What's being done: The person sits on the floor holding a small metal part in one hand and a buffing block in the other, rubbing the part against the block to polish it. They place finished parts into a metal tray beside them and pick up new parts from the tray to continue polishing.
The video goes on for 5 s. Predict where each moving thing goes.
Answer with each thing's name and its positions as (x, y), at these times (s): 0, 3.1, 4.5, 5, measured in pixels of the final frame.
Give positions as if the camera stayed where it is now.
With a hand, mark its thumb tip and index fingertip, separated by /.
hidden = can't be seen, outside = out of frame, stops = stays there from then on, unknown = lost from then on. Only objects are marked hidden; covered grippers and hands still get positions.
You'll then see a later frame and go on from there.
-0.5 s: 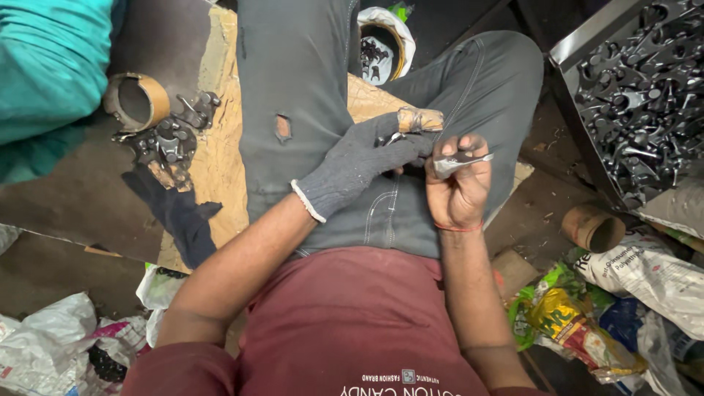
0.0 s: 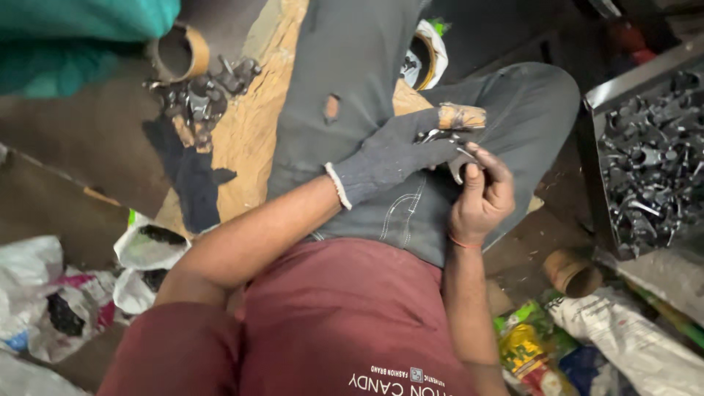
bunch of dark metal parts: (438, 136) hidden hidden (569, 179)
left hand: (454, 149)/(477, 120) (436, 110)/(451, 112) (554, 193)/(572, 172) (560, 193)/(581, 161)

